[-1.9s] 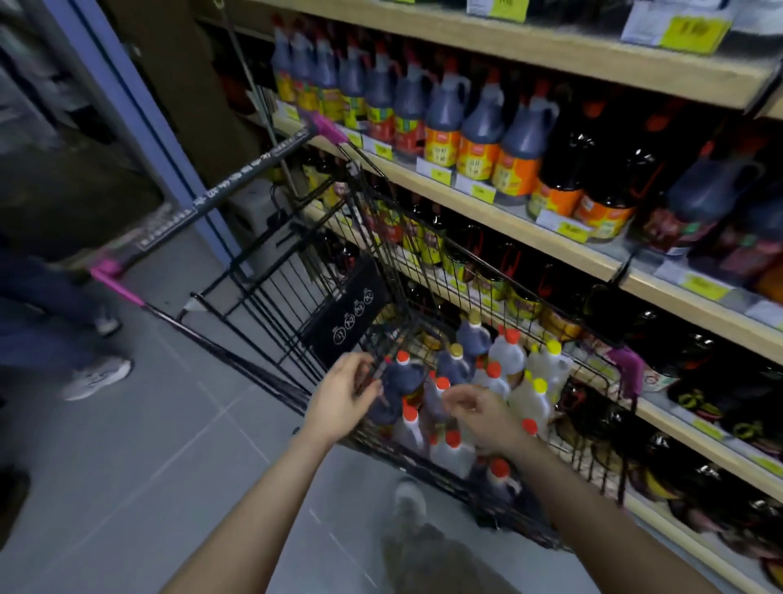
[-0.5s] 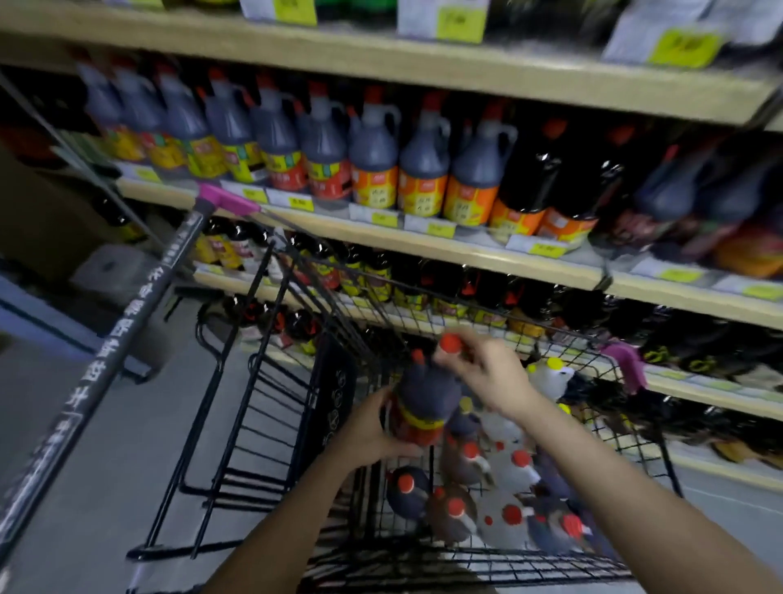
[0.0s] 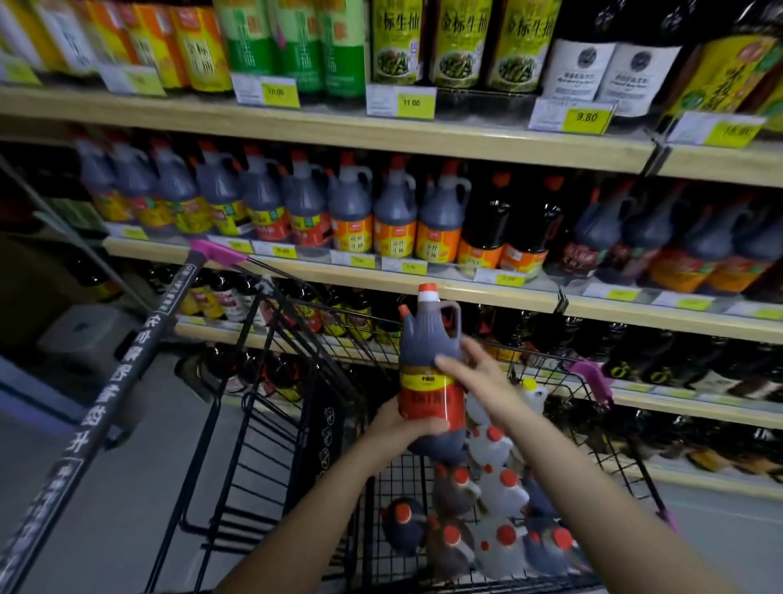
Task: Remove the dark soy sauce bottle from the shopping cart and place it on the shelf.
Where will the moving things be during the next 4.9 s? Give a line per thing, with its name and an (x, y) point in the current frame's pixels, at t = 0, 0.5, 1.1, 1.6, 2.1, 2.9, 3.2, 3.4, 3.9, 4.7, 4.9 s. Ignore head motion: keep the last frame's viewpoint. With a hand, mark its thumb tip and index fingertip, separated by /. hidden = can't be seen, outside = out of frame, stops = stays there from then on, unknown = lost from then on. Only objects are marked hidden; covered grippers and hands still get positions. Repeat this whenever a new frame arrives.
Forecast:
dark soy sauce jug with red cap and red-yellow label: (431, 377) (472, 398) (487, 447) (536, 447) outside outside outside outside outside outside outside
dark soy sauce jug with red cap and red-yellow label: (405, 523) (405, 523) (402, 509) (417, 425) (620, 488) outside outside outside outside outside outside
left hand: (448, 431)/(440, 399) (421, 470)/(417, 443) (406, 476)/(399, 480) (425, 363)/(425, 360) (658, 392)/(646, 385) outside outside outside outside outside outside
right hand: (433, 361)/(437, 338) (454, 405)/(473, 386) (474, 457)/(493, 441) (523, 462)/(535, 435) outside/(779, 521) outside outside outside outside outside outside

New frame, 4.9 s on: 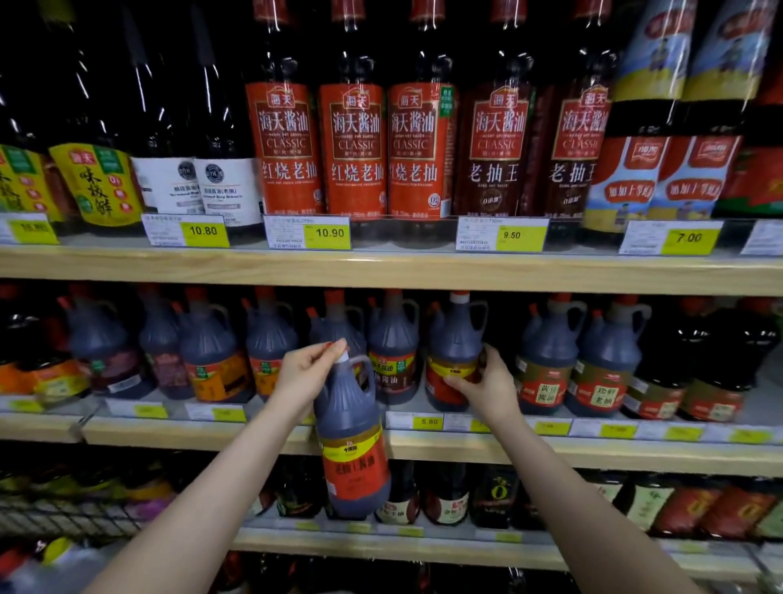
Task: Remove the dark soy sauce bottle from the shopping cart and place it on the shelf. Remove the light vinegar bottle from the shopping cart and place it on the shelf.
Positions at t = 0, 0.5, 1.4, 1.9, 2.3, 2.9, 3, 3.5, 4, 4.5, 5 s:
dark soy sauce jug with red cap and red-yellow label: (454, 356) (439, 341) (465, 346) (465, 346) hidden hidden hidden hidden hidden hidden hidden
dark soy sauce jug with red cap and red-yellow label: (351, 438) (343, 444) (491, 454) (476, 369) (447, 358) stops
left hand: (343, 340)/(349, 345) (334, 346)/(342, 347) (458, 373)/(460, 372) (395, 380)/(405, 378) (378, 413)/(385, 406) (425, 404)/(424, 394) (438, 428)/(442, 423) (367, 556)/(361, 569) outside outside outside
right hand: (444, 379)/(476, 346) (432, 351)/(463, 329) (468, 488)/(499, 422) (448, 405)/(488, 346) (421, 381)/(465, 342) (486, 424)/(494, 402) (506, 447)/(507, 432) outside outside outside outside

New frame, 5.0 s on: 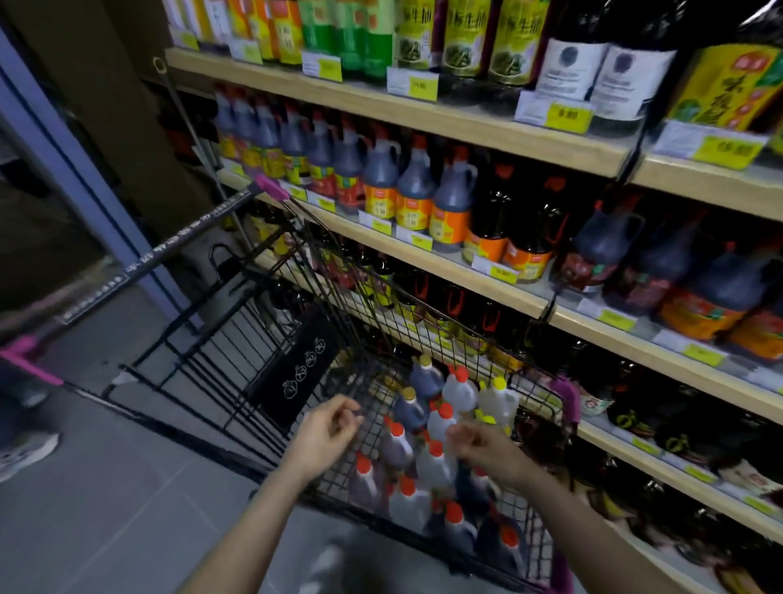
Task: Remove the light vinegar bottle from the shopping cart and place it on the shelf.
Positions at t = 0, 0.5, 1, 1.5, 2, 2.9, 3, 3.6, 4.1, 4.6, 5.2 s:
dark soy sauce jug with gold cap and pale yellow label: (410, 409) (410, 409) (404, 403) (376, 348) (357, 337) (347, 350) (346, 337) (421, 389) outside outside outside
dark soy sauce jug with gold cap and pale yellow label: (426, 377) (426, 377) (426, 377) (426, 377) (426, 377) (408, 356) (406, 349) (470, 465) outside outside outside
left hand: (358, 418)/(359, 413) (338, 345)/(339, 343) (344, 364)/(346, 362) (358, 368)/(367, 341) (361, 354)/(366, 323) (349, 359)/(352, 335) (353, 346)/(354, 323) (411, 413)/(443, 378) outside outside outside
right hand: (456, 447)/(453, 450) (394, 396)/(401, 386) (410, 403)/(416, 398) (388, 328)/(392, 327) (406, 306)/(413, 296) (422, 343)/(424, 348) (428, 333)/(430, 344) (550, 425)/(540, 444) outside outside outside

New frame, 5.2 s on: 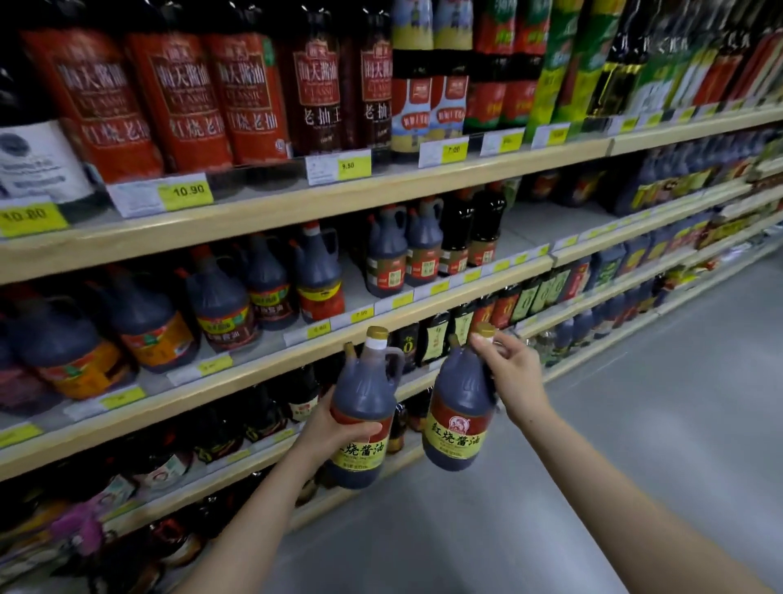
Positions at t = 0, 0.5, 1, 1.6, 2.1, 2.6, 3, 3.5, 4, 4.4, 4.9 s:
dark soy sauce jug with gold cap and pale yellow label: (363, 413) (345, 363) (301, 335) (306, 337) (319, 340) (324, 334) (372, 322) (407, 288) (365, 260) (358, 263) (367, 259)
dark soy sauce jug with gold cap and pale yellow label: (461, 402) (423, 273) (385, 250) (363, 263) (366, 261) (360, 253) (389, 240) (389, 240) hidden hidden hidden
left hand: (380, 429)/(364, 382) (371, 369)/(340, 341) (323, 341)/(293, 314) (324, 346)/(298, 317) (342, 347)/(312, 322) (345, 340)/(314, 317) (389, 335)/(361, 311) (420, 319)/(394, 271) (334, 294)/(322, 267) (329, 296)/(322, 269) (359, 297)/(345, 281)
right hand: (471, 335)/(476, 355) (433, 226)/(430, 232) (404, 207)/(401, 215) (349, 221)/(353, 222) (372, 289)/(359, 255) (367, 272)/(359, 242) (380, 312)/(380, 270) (400, 302)/(415, 270) (353, 266)/(370, 224) (347, 262)/(360, 229) (389, 294)/(382, 258)

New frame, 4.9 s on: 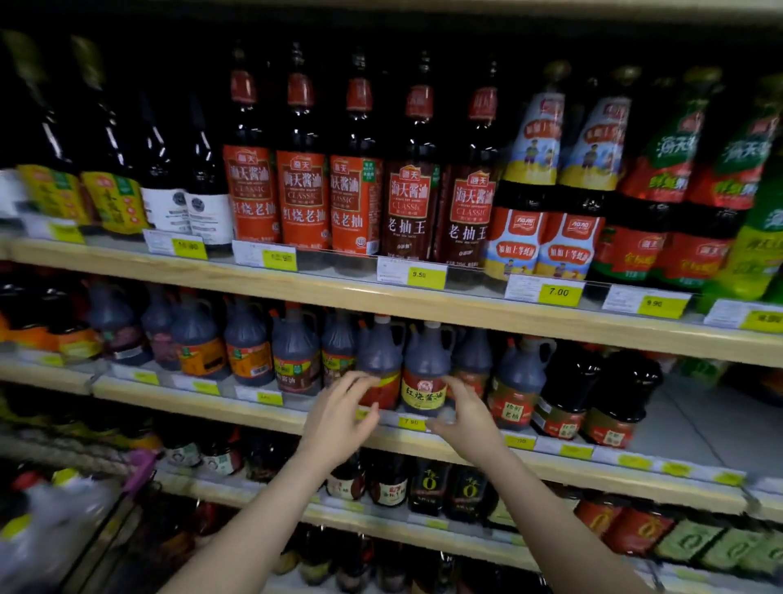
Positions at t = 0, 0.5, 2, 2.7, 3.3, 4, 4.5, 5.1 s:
left hand: (376, 405)/(379, 382) (192, 577)/(201, 538) outside outside outside outside outside outside
right hand: (424, 419)/(440, 376) (271, 578)/(280, 532) outside outside outside outside outside outside

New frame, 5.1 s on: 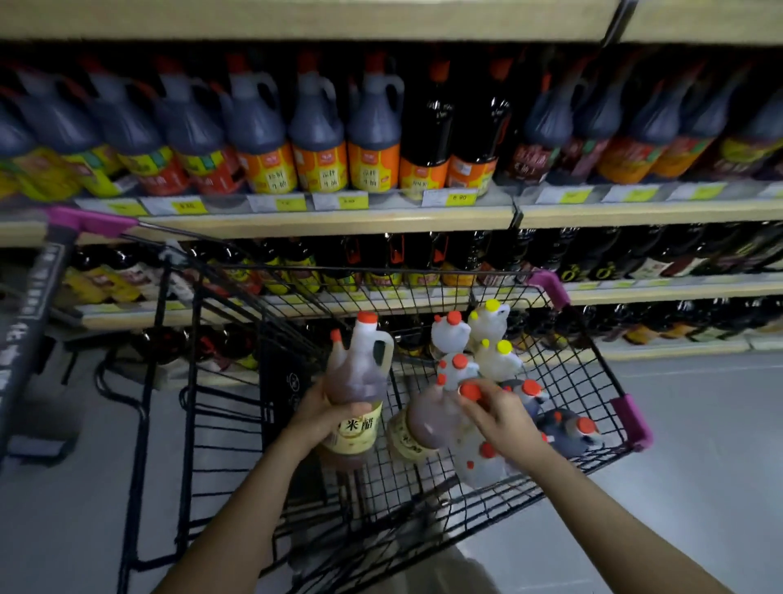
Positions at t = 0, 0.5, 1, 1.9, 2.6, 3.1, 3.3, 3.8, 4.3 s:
light rice vinegar jug with red cap: (355, 394) (452, 352) (690, 411) outside outside outside outside outside outside
light rice vinegar jug with red cap: (428, 423) (552, 391) outside outside outside outside outside outside outside
left hand: (370, 411)/(362, 376) (488, 388)/(472, 336) outside/(727, 393) outside outside outside outside outside outside
right hand: (458, 396)/(466, 404) (663, 294)/(617, 303) outside outside outside outside outside outside outside

